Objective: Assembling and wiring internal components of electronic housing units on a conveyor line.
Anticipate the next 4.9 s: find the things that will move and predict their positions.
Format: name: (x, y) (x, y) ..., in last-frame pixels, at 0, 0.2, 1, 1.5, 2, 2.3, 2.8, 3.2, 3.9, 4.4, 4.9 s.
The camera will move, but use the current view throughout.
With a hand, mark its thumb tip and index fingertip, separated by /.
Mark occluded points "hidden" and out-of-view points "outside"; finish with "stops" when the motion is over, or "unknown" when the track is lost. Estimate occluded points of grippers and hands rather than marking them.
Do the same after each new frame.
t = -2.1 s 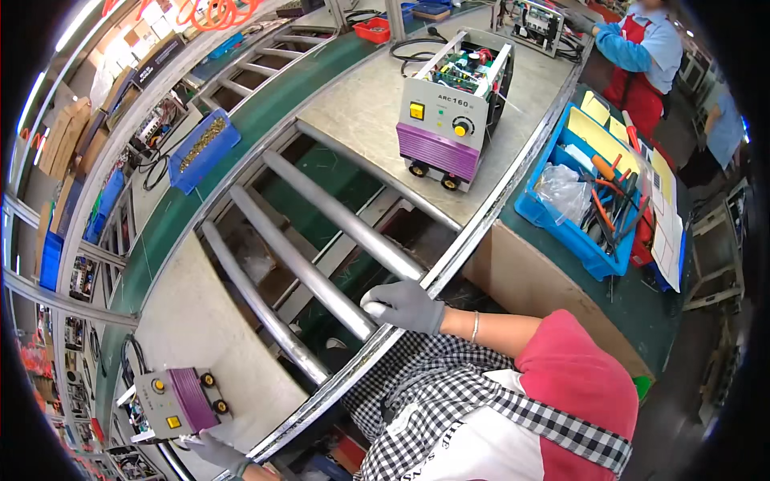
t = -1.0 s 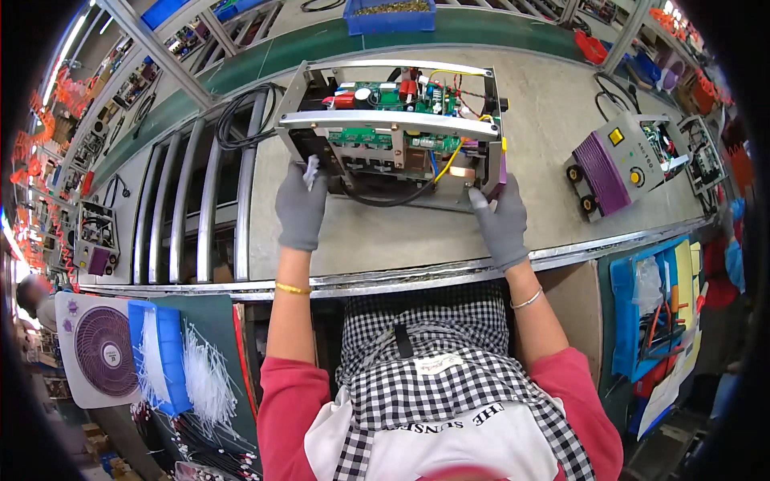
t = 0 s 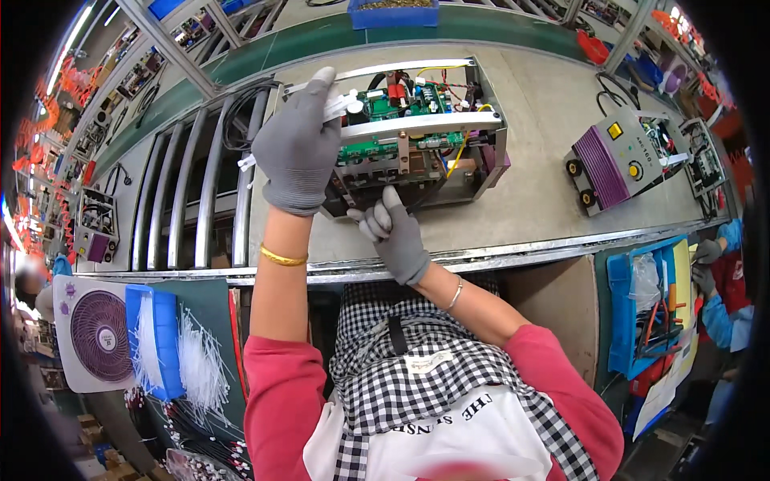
bunch of white cable ties: (331, 113) (329, 105) (363, 227) (359, 230) (359, 241) (364, 241) (412, 222) (452, 166) (420, 204) (376, 247) (358, 231)
left hand: (329, 101)/(335, 72) (325, 99)/(334, 65) (371, 230)/(370, 212) (365, 230)/(367, 206) (352, 245)/(361, 209) (360, 245)/(371, 212) (422, 216)/(420, 202) (474, 161)/(477, 183) (438, 202)/(440, 189) (377, 255)/(380, 241) (360, 229)/(347, 221)
right hand: (390, 187)/(397, 226) (401, 197)/(408, 240) (449, 180)/(441, 195) (446, 193)/(453, 200) (443, 202)/(455, 210) (440, 197)/(452, 205) (466, 195)/(469, 190) (464, 186)/(468, 190) (468, 212)/(468, 205) (381, 248)/(374, 226) (423, 205)/(419, 202)

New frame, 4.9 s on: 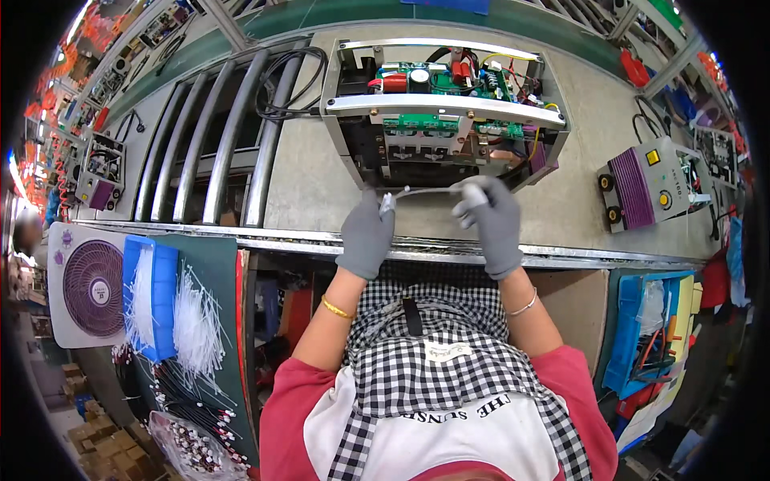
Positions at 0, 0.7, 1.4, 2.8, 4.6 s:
bunch of white cable ties: (386, 206) (378, 183) hidden (386, 191) (364, 195)
single white cable tie: (427, 190) (410, 178) hidden (397, 188) (386, 190)
left hand: (390, 204)/(376, 194) (395, 180)/(400, 184) (399, 181)/(404, 186) (385, 195)/(375, 201) (378, 196)/(374, 203)
right hand: (465, 191)/(459, 187) (426, 182)/(429, 173) (434, 177)/(441, 168) (406, 174)/(411, 163) (398, 187)/(402, 177)

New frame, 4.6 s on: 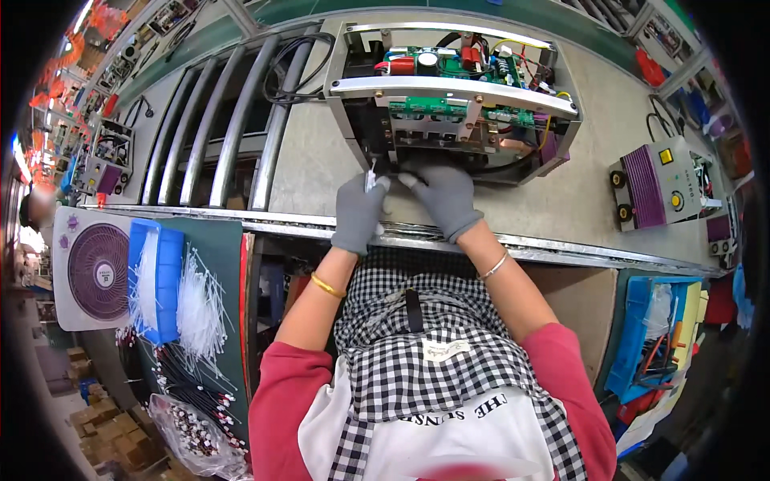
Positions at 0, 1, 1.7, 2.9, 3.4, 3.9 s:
bunch of white cable ties: (371, 180) (373, 170) (368, 176) (363, 175) (402, 35) (531, 50)
single white cable tie: (392, 176) (382, 224) (394, 163) (400, 179) (395, 169) (395, 169)
left hand: (385, 182)/(381, 189) (391, 171)/(389, 179) (378, 176)/(371, 193) (371, 176)/(366, 167) (423, 35)/(428, 24) (520, 62)/(539, 46)
right hand: (405, 173)/(410, 164) (407, 177)/(415, 167) (397, 191)/(397, 182) (424, 187)/(415, 188) (554, 75)/(553, 56) (574, 83)/(573, 73)

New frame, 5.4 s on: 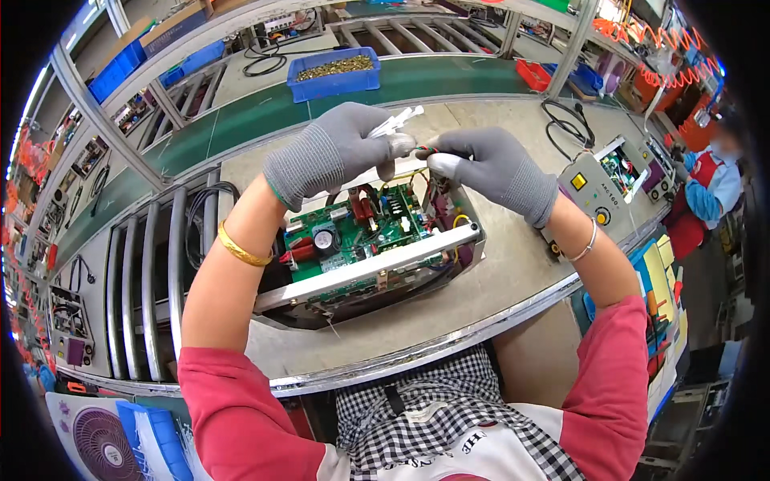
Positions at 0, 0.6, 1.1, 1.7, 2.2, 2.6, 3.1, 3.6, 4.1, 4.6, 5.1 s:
left hand: (419, 136)/(396, 158) (414, 143)/(404, 152) (374, 123)/(385, 117) (384, 129)/(391, 115) (386, 135)/(397, 118) (393, 131)/(396, 118) (387, 132)/(387, 120) (385, 137)/(393, 121) stops
right hand: (436, 163)/(431, 155) (435, 160)/(428, 159) (437, 214)/(436, 210) (441, 212)/(444, 206) (447, 214)/(444, 200) (452, 214)/(451, 206) (454, 220)/(442, 224) (446, 210)/(435, 206) (446, 218)/(443, 201) (448, 211)/(435, 191) (458, 219)/(436, 217)

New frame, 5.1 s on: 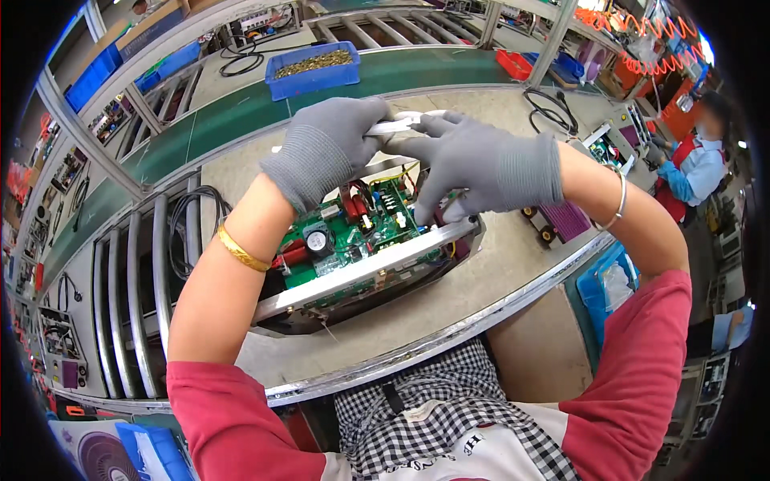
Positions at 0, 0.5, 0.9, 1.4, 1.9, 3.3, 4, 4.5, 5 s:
bunch of white cable ties: (391, 126) (379, 134) (378, 134) (386, 127) (396, 171) (403, 170) (381, 119) (373, 108) (365, 110)
left hand: (379, 130)/(381, 119) (366, 141)/(368, 132) (368, 139)/(367, 131) (394, 128)/(378, 124) (404, 183)/(393, 180) (403, 193)/(389, 184) (393, 144)/(383, 121) (381, 111)/(375, 93) (371, 119)/(370, 98)
right hand: (451, 211)/(429, 209) (440, 216)/(418, 214) (433, 214)/(427, 212) (440, 196)/(442, 188) (437, 196)/(442, 186) (440, 177)/(434, 158) (423, 185)/(420, 176) (422, 174)/(410, 157) (407, 169)/(393, 152)

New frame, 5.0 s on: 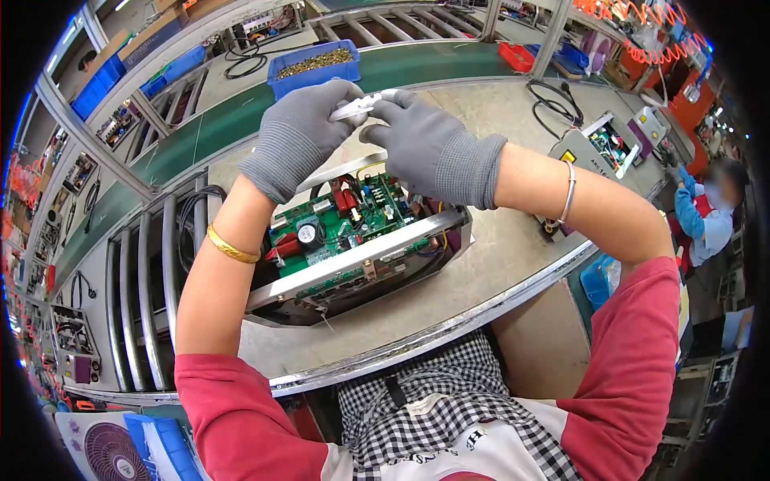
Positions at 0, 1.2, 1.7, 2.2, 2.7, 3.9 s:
open welding machine chassis with purple front: (354, 239) (353, 249) (384, 317) (374, 296) (348, 232) (341, 241)
bunch of white cable ties: (354, 108) (334, 186) (418, 375) (360, 279) (315, 182) (305, 153)
left hand: (359, 116)/(359, 96) (336, 198)/(324, 194) (404, 345)/(400, 318) (345, 274)/(357, 244) (328, 187)/(330, 168) (385, 179)/(385, 173)
right hand: (398, 164)/(384, 147) (398, 127)/(402, 121) (340, 234)/(349, 228) (423, 187)/(409, 188) (402, 165)/(386, 175) (391, 170)/(385, 175)

